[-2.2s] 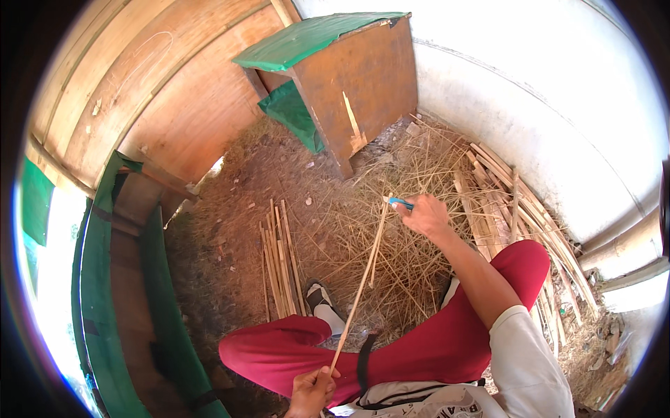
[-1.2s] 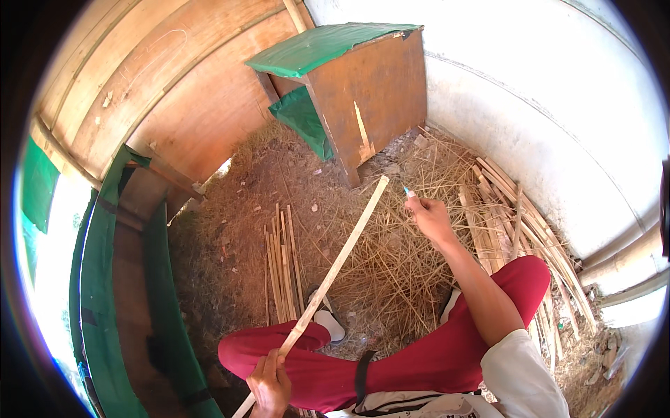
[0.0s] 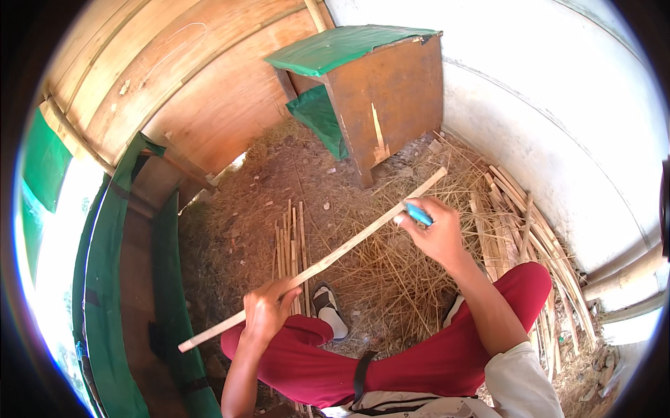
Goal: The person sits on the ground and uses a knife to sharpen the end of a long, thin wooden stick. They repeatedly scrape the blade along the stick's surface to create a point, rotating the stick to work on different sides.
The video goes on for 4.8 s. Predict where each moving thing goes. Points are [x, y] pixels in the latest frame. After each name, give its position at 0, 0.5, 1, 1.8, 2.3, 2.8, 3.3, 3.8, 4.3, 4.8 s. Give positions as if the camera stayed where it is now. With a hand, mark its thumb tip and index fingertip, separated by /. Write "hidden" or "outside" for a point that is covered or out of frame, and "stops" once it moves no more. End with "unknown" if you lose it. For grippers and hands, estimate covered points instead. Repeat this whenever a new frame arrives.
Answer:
long thin bamboo stick: [309, 274] [333, 252] [299, 125] [371, 198] [359, 252] [362, 293] [351, 308] [356, 327] [316, 337] [339, 286]
blue utility knife: [420, 215] [404, 234] [409, 219] [403, 209] [380, 265] [396, 234] [396, 228] [431, 214] [451, 210] [406, 212]
left hand: [297, 291]/[289, 281] [320, 266]/[313, 251] [311, 280]/[299, 292] [349, 279]/[364, 293] [336, 324]/[346, 341] [340, 353]/[346, 368] [317, 371]/[325, 388] [299, 384]/[310, 398] [280, 391]/[294, 402] [296, 381]/[313, 390]
right hand: [398, 219]/[406, 200] [410, 232]/[400, 221] [392, 223]/[394, 224] [395, 214]/[399, 207] [370, 270]/[380, 259] [386, 239]/[397, 236] [391, 230]/[403, 231] [422, 211]/[434, 215] [443, 206]/[455, 218] [404, 209]/[401, 219]

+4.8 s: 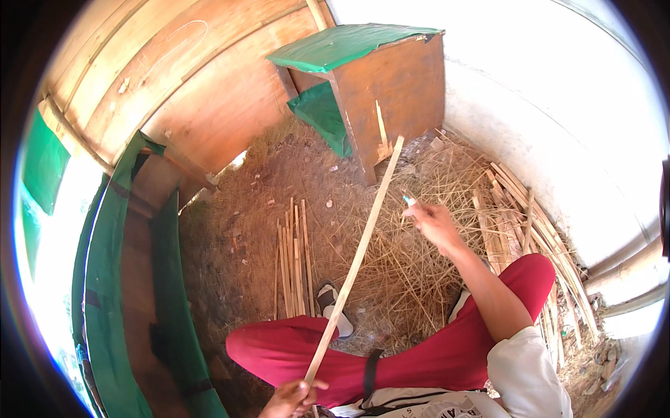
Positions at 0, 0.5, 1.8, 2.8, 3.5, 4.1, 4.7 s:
long thin bamboo stick: [349, 282] [385, 255] [387, 245] stops
left hand: [307, 380]/[323, 389] [351, 358]/[356, 353] [329, 344]/[316, 338] [328, 344]/[323, 340] [329, 347]/[324, 343] [329, 349]/[320, 342] [330, 344]/[319, 337]
right hand: [414, 204]/[409, 214] [397, 222]/[395, 225] [408, 217]/[394, 207] [401, 215]/[394, 216] [397, 219]/[390, 219] [399, 224]/[389, 218] [402, 216]/[396, 215]

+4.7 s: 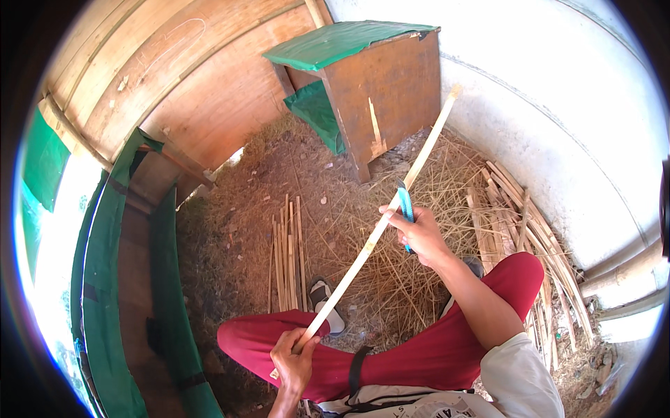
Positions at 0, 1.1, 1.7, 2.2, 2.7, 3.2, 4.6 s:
long thin bamboo stick: [374, 238] [370, 240] [342, 254] [342, 258] [333, 283] [337, 299] [340, 269]
blue utility knife: [407, 214] [404, 217] [377, 237] [357, 267] [352, 270] [364, 247] [359, 274]
left hand: [316, 340]/[306, 332] [328, 326]/[297, 308] [322, 324]/[336, 328] [325, 325]/[331, 330] [323, 338]/[326, 344] [324, 352]/[328, 360] [326, 325]/[335, 339]
right hand: [387, 215]/[381, 213] [383, 220]/[375, 218] [373, 239]/[375, 233] [356, 272]/[363, 262] [349, 274]/[357, 264] [362, 253]/[368, 245] [358, 279]/[362, 270]

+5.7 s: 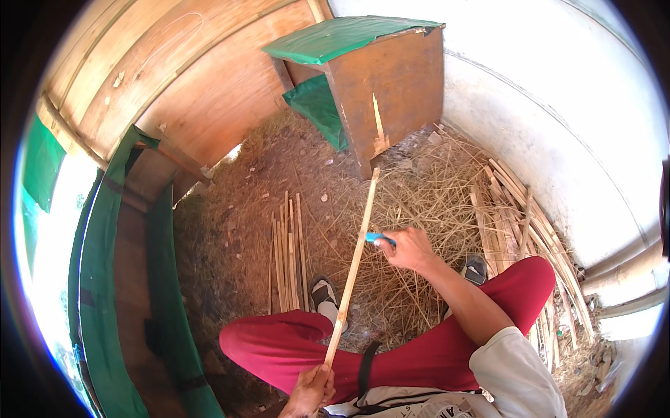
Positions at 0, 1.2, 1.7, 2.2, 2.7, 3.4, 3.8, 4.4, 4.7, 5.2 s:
long thin bamboo stick: [341, 317] [301, 296] [340, 251] [344, 257] [343, 270] [351, 311] [355, 326] [341, 272] [348, 267] [343, 282]
blue utility knife: [382, 240] [412, 204] [378, 248] [360, 275] [366, 260] [396, 219] [435, 198] [376, 251] [373, 269] [371, 266]
left hand: [326, 367]/[331, 382] [280, 371]/[284, 379] [313, 333]/[315, 338] [326, 330]/[329, 339] [326, 340]/[325, 341] [325, 377]/[324, 381] [315, 390]/[315, 395] [326, 335]/[333, 350] [334, 324]/[340, 341] [332, 331]/[337, 349]
right hand: [380, 239]/[386, 238] [410, 203]/[411, 214] [373, 251]/[374, 245] [358, 281]/[363, 267] [361, 264]/[370, 254] [393, 219]/[399, 219] [427, 197]/[433, 204] [371, 252]/[374, 252] [366, 274]/[373, 262] [364, 271]/[370, 260]

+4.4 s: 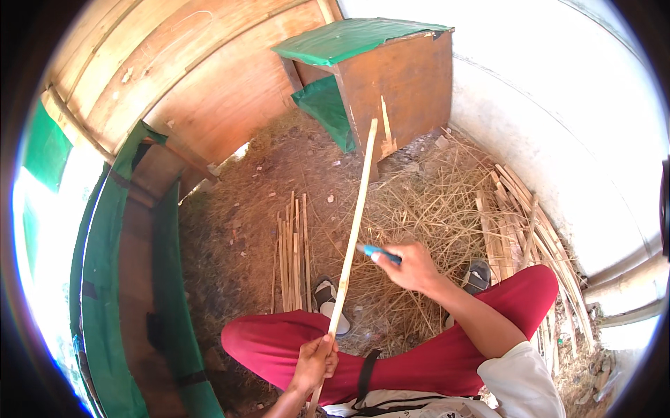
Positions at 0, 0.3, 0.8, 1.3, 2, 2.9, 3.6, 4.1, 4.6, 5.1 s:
long thin bamboo stick: [345, 274] [352, 269] [347, 284] [347, 294] [353, 321] [327, 314] [273, 275] [298, 186] [325, 152] [333, 150]
blue utility knife: [381, 254] [376, 271] [374, 267] [376, 253] [414, 221] [451, 201] [411, 381] [423, 379] stops
left hand: [328, 335]/[334, 351] [337, 325]/[342, 342] [334, 332]/[338, 350] [330, 347]/[334, 364] [321, 383]/[324, 395] [296, 385]/[293, 391] [251, 287]/[246, 281] [311, 194]/[301, 193] [334, 165]/[325, 166] [336, 163]/[332, 165]
right hand: [375, 254]/[378, 255] [370, 277]/[377, 265] [368, 273]/[374, 263] [372, 255]/[379, 248] [412, 220]/[415, 219] [444, 201]/[448, 209] [419, 386]/[412, 373] [501, 348]/[511, 348] [473, 365]/[475, 367] [472, 369]/[472, 371]

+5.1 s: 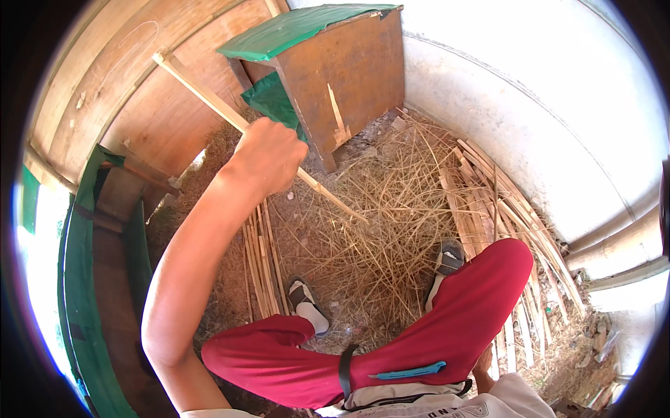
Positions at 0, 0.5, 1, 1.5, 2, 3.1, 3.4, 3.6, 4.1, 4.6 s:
long thin bamboo stick: [272, 149] [278, 149] [285, 144] [299, 128] [280, 113] [300, 115] [306, 119] [303, 121] [299, 125] [301, 128]
machete: hidden hidden hidden hidden hidden [583, 181] [356, 150] [347, 153] [342, 160] [337, 156]
left hand: [277, 163]/[274, 166] [281, 166]/[279, 166] [291, 167]/[287, 167] [300, 156]/[293, 159] [320, 130]/[300, 99] [276, 26]/[279, 67] [270, 31]/[281, 73] [264, 33]/[279, 75] [254, 38]/[275, 74] [250, 48]/[272, 78]
right hand: [462, 349]/[463, 351] [460, 352]/[460, 355] [463, 357]/[462, 360] [472, 361]/[466, 371] [484, 357]/[483, 362] [569, 249]/[559, 255] [390, 204]/[401, 217] [367, 196]/[378, 208] [361, 202]/[371, 213] [350, 194]/[361, 204]

